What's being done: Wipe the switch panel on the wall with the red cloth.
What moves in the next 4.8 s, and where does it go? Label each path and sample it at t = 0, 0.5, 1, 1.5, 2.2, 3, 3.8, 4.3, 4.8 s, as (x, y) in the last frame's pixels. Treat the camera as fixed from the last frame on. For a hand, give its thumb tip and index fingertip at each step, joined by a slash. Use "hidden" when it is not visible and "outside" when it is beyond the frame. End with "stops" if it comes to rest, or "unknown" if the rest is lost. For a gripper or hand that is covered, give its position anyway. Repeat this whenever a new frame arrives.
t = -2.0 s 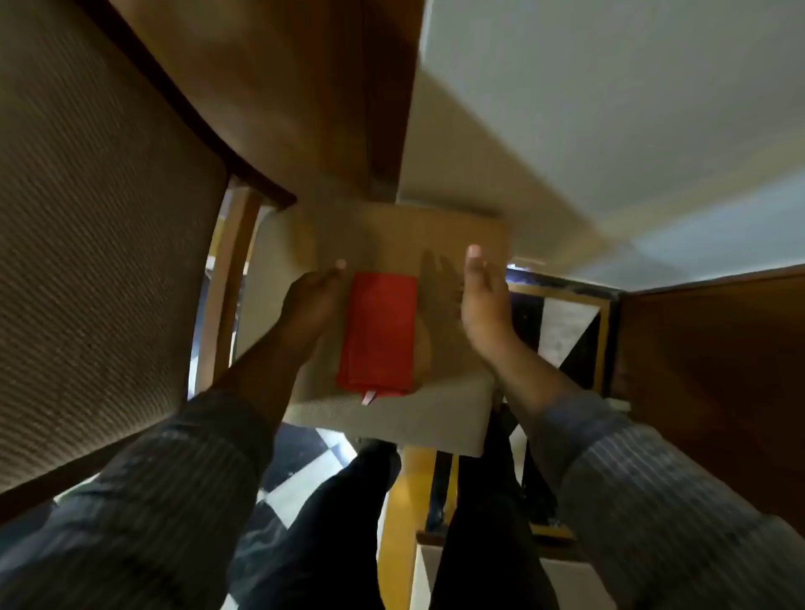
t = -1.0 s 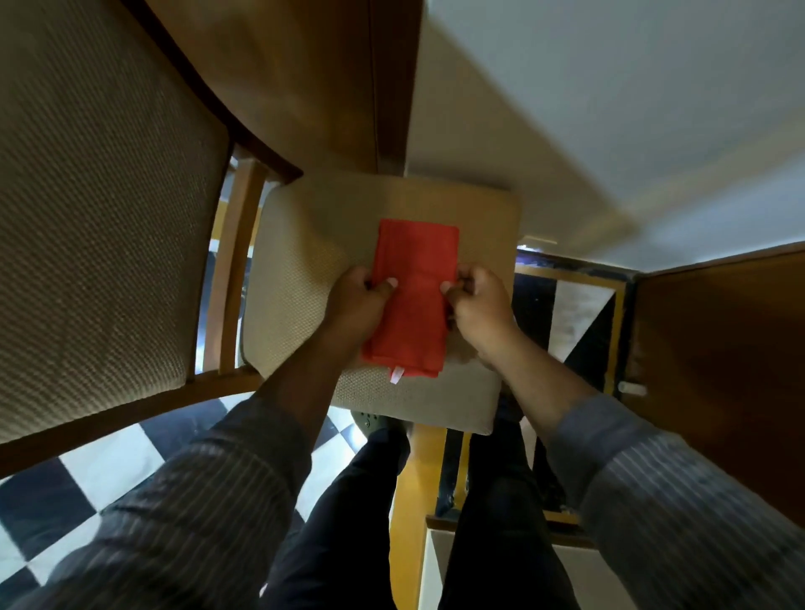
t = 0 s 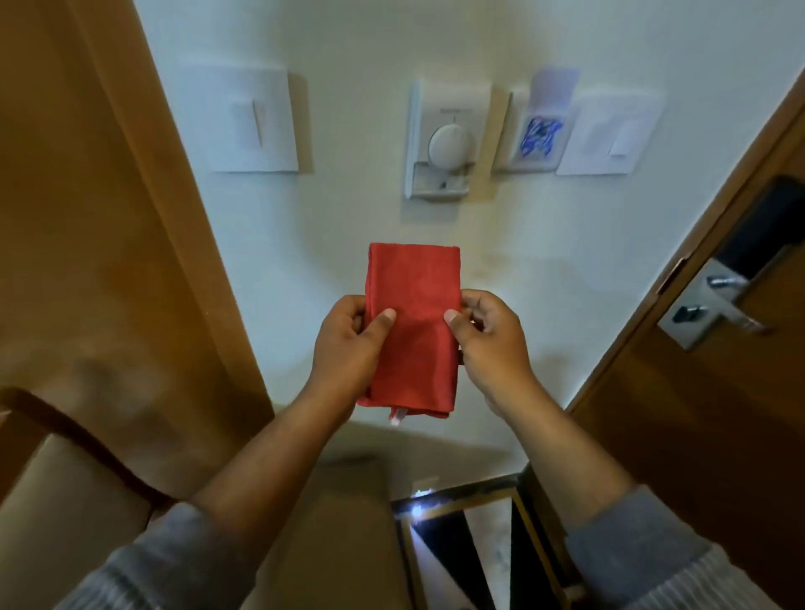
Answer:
red cloth: (413, 328) (554, 184) (549, 161) (539, 166) (537, 160) (555, 156) (554, 160) (552, 170) (554, 168)
left hand: (388, 301)/(385, 302) (513, 172)/(511, 166) (511, 160)/(517, 159) outside outside outside outside stops
right hand: (449, 305)/(445, 294) (570, 173)/(580, 157) (547, 153)/(543, 139) (525, 158)/(540, 126) (480, 168)/(512, 108) (485, 174)/(518, 105) (484, 192)/(497, 121) (485, 207)/(496, 137) (482, 205)/(499, 132)

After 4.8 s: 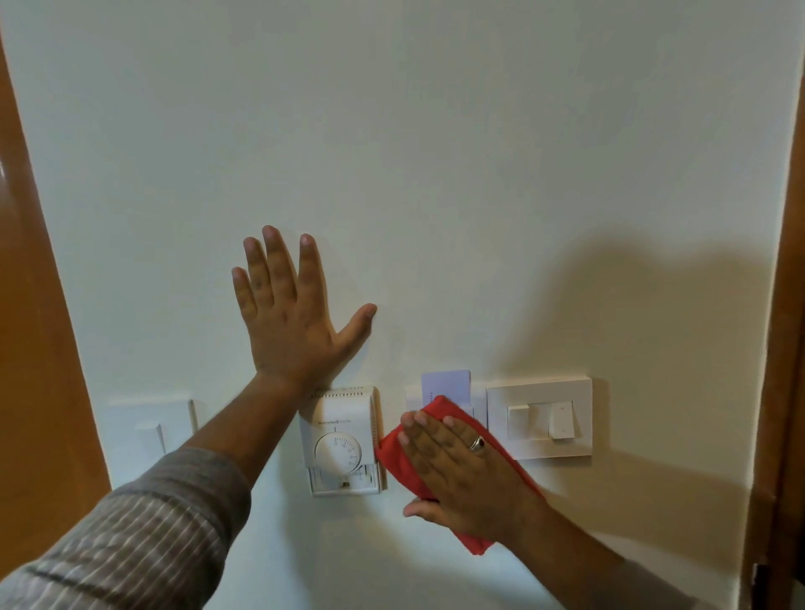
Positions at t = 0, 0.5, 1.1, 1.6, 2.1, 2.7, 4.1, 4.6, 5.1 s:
red cloth: (458, 474) (472, 469) (463, 477) (463, 472) (449, 478) (462, 477) (467, 475) (473, 483) (471, 475)
right hand: (407, 499)/(405, 425) (430, 488)/(417, 428) (414, 490)/(419, 423) (417, 479)/(439, 409) (399, 486)/(429, 411) (418, 503)/(411, 432) (423, 481)/(420, 422) (430, 489)/(434, 426) (426, 478)/(438, 412)

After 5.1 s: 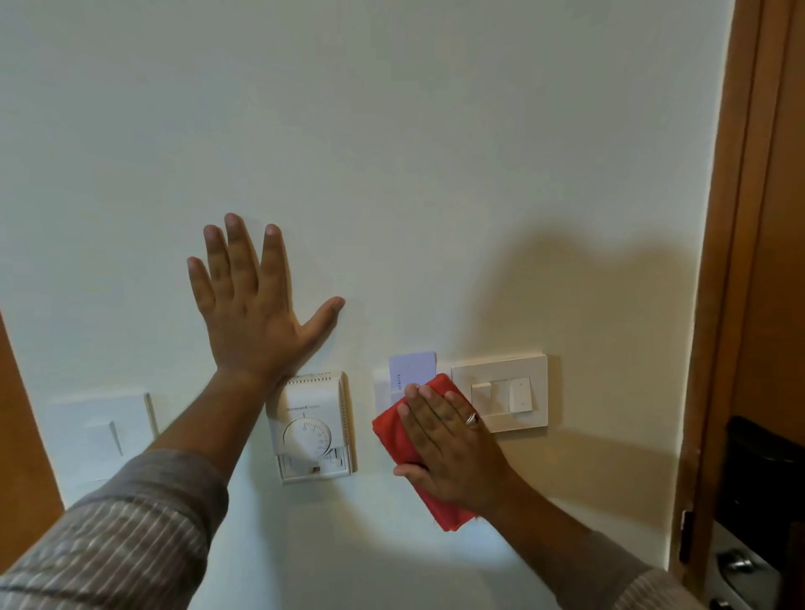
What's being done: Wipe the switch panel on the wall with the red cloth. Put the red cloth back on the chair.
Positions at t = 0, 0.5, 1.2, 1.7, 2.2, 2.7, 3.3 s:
red cloth: (438, 450) (432, 461) (393, 520) outside outside outside outside
left hand: (334, 294)/(262, 223) (335, 299)/(264, 224) (301, 449)/(263, 386) (134, 602)/(177, 598) outside outside outside
right hand: (395, 457)/(405, 393) (404, 447)/(385, 411) (387, 442)/(405, 440) outside/(230, 605) outside outside outside

